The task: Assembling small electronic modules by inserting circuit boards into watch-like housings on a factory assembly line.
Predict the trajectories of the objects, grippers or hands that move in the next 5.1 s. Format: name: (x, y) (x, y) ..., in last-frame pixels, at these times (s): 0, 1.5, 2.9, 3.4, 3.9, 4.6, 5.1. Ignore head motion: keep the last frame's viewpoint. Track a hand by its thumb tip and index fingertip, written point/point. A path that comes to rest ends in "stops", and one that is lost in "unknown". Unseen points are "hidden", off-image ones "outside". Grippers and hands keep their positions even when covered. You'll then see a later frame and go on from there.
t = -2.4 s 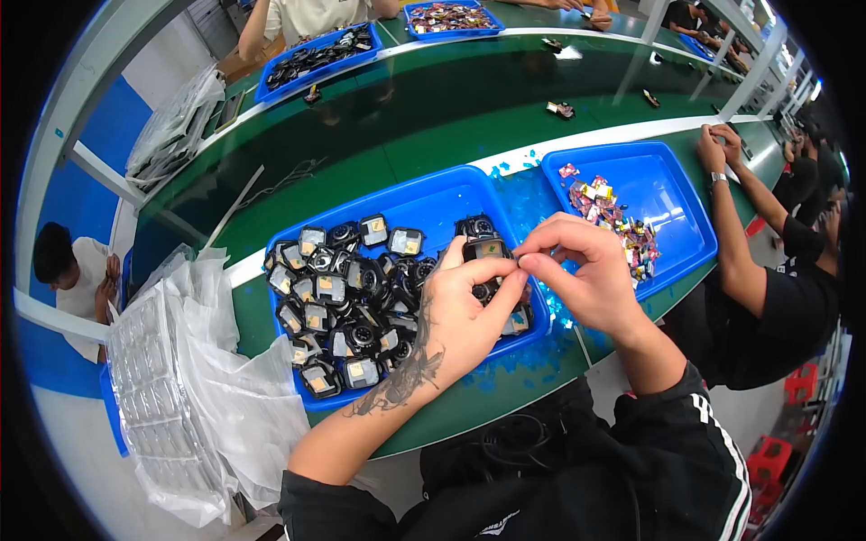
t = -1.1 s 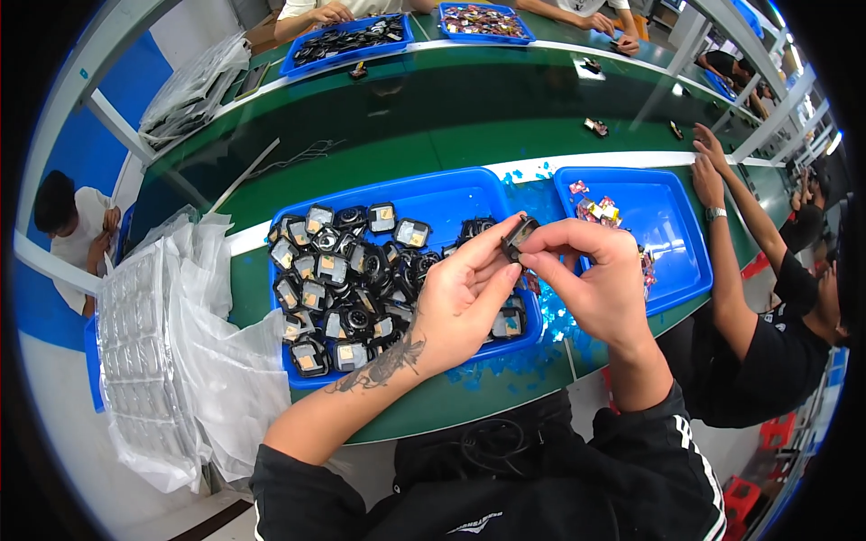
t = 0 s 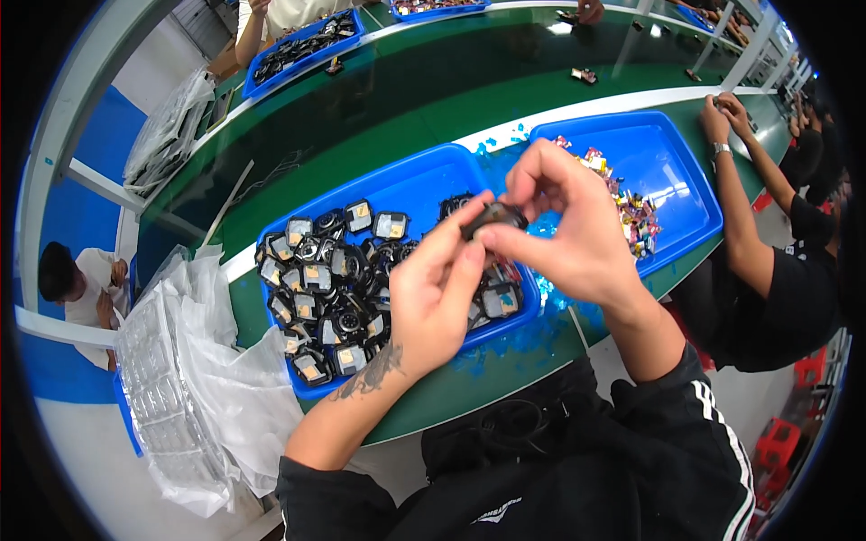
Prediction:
black watch housing: (494, 220) (484, 240) (458, 242) (459, 240) stops
red circuit board with battery: hidden (504, 239) (473, 227) stops
left hand: (484, 250)/(481, 195) (498, 267)/(496, 222) (479, 239)/(476, 206) (476, 234)/(472, 198) (479, 237)/(473, 200) (481, 241)/(471, 197) (483, 243)/(472, 203)
right hand: (488, 234)/(523, 201) (510, 254)/(528, 219) (508, 238)/(511, 192) (508, 232)/(519, 222) (512, 223)/(515, 215) (501, 234)/(518, 204) (494, 239)/(502, 192)

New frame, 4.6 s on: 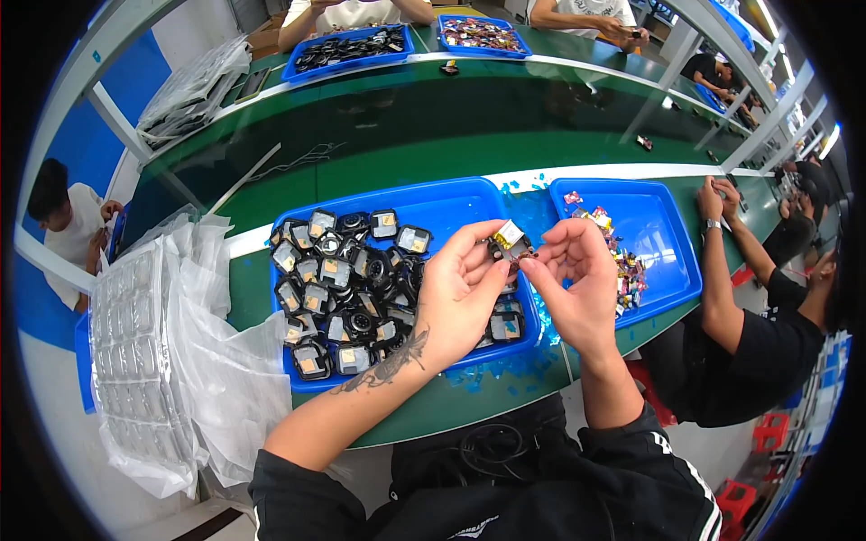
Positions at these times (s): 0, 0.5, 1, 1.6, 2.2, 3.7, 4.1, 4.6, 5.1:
black watch housing: (509, 249) (511, 252) (476, 143) (516, 141) stops
red circuit board with battery: (514, 243) (519, 247) (474, 136) (525, 135) stops
black watch housing: (384, 225) (384, 225) (384, 225) (384, 225) (447, 222) (489, 258) (491, 286) (475, 273) (489, 281)
red circuit board with battery: hidden hidden hidden hidden hidden (528, 266) (533, 287) (521, 279) (529, 304)
left hand: (509, 265)/(505, 225) (511, 267)/(505, 231) (402, 195)/(395, 175) (221, 168)/(233, 142) (479, 231)/(483, 220) (525, 283)/(523, 271) (530, 289)/(536, 291) (518, 268)/(521, 268) (520, 275)/(532, 265)
right hand: (525, 263)/(545, 239) (518, 265)/(532, 226) (478, 151)/(488, 135) (433, 173)/(437, 166) (482, 228)/(489, 227) (552, 287)/(564, 283) (538, 272)/(529, 256) (558, 233)/(554, 227) (542, 271)/(534, 262)

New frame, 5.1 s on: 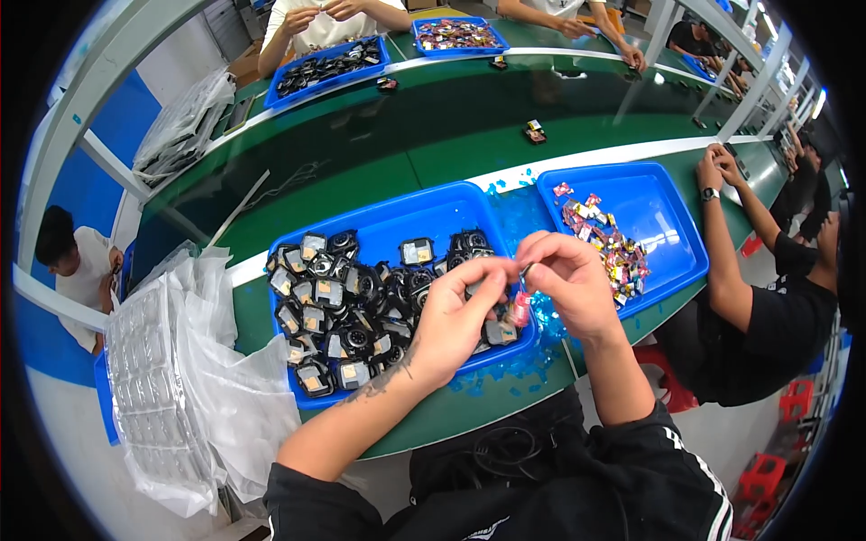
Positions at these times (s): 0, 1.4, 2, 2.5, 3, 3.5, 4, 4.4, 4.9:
black watch housing: (482, 285) (498, 249) (505, 258) (502, 237) (522, 290) (505, 274) (517, 280) (521, 266) (502, 260)
red circuit board with battery: (520, 306) (503, 291) (516, 299) (516, 281) (547, 285) (530, 284) (536, 285) (524, 286) (505, 279)
left hand: (507, 277)/(520, 266) (488, 280)/(486, 243) (479, 287)/(481, 246) (482, 279)/(492, 230) (503, 311)/(531, 291) (500, 300)/(518, 276) (514, 295)/(526, 284) (511, 301)/(525, 256) (502, 294)/(490, 227)
right hand: (530, 271)/(521, 263) (506, 269)/(508, 255) (502, 266)/(534, 241) (526, 293)/(533, 278) (542, 292)/(551, 268) (542, 279)/(550, 255) (538, 295)/(556, 247) (535, 287)/(552, 249) (514, 269)/(520, 223)

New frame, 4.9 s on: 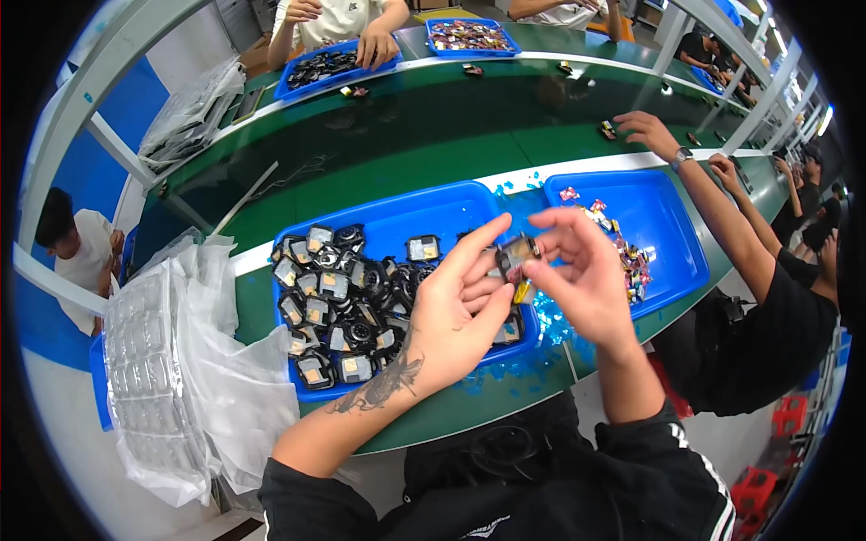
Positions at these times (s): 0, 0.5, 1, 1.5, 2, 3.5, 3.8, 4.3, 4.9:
black watch housing: (517, 257) (477, 143) (596, 129) stops
red circuit board with battery: (520, 276) (475, 149) (602, 134) stops
black watch housing: (424, 249) (424, 249) (424, 249) (436, 246) (448, 244) (486, 264) (497, 277) (508, 255) (512, 255)
red circuit board with battery: hidden hidden hidden hidden (601, 222) (529, 295) (530, 301) (512, 289) (519, 293)
right hand: (526, 267)/(535, 223) (475, 148)/(484, 134) (446, 225)/(445, 210) (453, 240)/(458, 221) (604, 228)/(610, 223) (551, 258)/(558, 252) (536, 278)/(526, 265) (520, 284)/(522, 273) (523, 274)/(525, 266)

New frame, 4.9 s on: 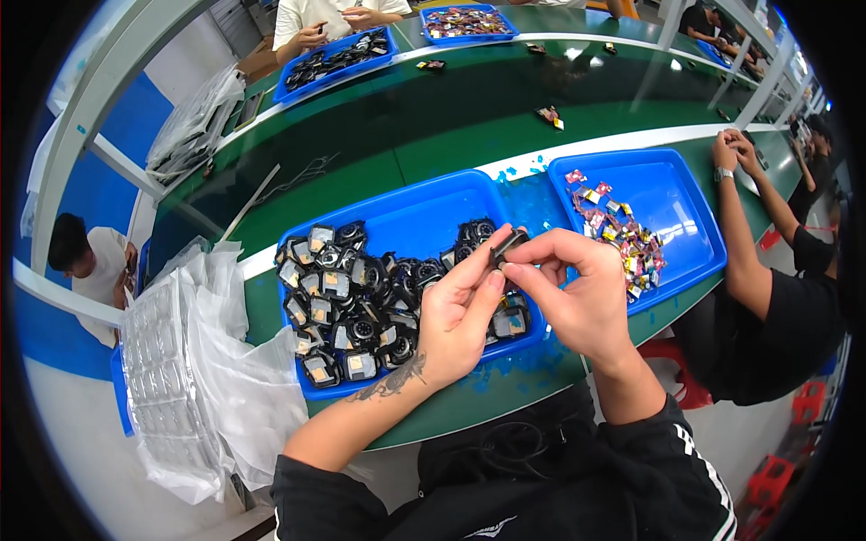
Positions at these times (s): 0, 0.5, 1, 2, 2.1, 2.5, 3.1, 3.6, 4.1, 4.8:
black watch housing: (507, 246) (502, 252) (499, 248) (516, 297) (515, 298) (522, 271) (513, 267) (467, 143) (478, 138) (478, 138)
red circuit board with battery: (511, 287) (514, 290) (512, 286) (537, 295) (530, 288) (526, 271) (505, 268) (456, 139) (469, 134) (469, 134)
left hand: (498, 274)/(502, 229) (498, 278)/(501, 230) (487, 268)/(469, 209) (523, 313)/(535, 295) (525, 309)/(536, 289) (520, 297)/(527, 245) (518, 288)/(513, 235) (562, 379)/(535, 277) (570, 436)/(557, 328) (426, 216)/(450, 224)
right hand: (515, 266)/(516, 259) (515, 268)/(529, 266) (522, 301)/(536, 270) (559, 312)/(558, 304) (553, 310)/(556, 298) (535, 289)/(554, 269) (524, 282)/(538, 245) (466, 147)/(475, 123) (390, 225)/(385, 205) (524, 181)/(521, 179)

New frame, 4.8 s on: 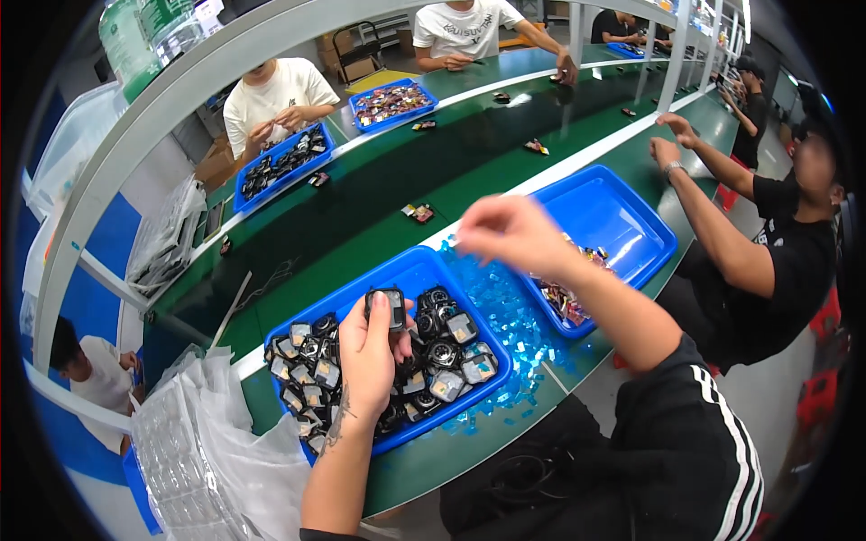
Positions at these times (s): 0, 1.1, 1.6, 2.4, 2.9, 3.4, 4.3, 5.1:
black watch housing: (386, 310) (452, 316) (437, 332) (413, 309) (458, 332) (461, 308) (474, 308) (477, 310)
red circuit board with battery: hidden (486, 323) (469, 315) (515, 304) (484, 341) (493, 322) (483, 330) (484, 343)
left hand: (384, 295)/(407, 298) (484, 341)/(483, 329) (464, 320)/(473, 316) (432, 316)/(406, 288) (460, 332)/(447, 313) (449, 317)/(446, 289) (466, 328)/(465, 292) (472, 339)/(468, 301)
right hand: (460, 245)/(458, 244) (490, 309)/(487, 304) (505, 293)/(490, 282) (544, 289)/(539, 279) (484, 340)/(479, 335) (497, 321)/(490, 311) (491, 323)/(484, 307) (491, 325)/(487, 316)

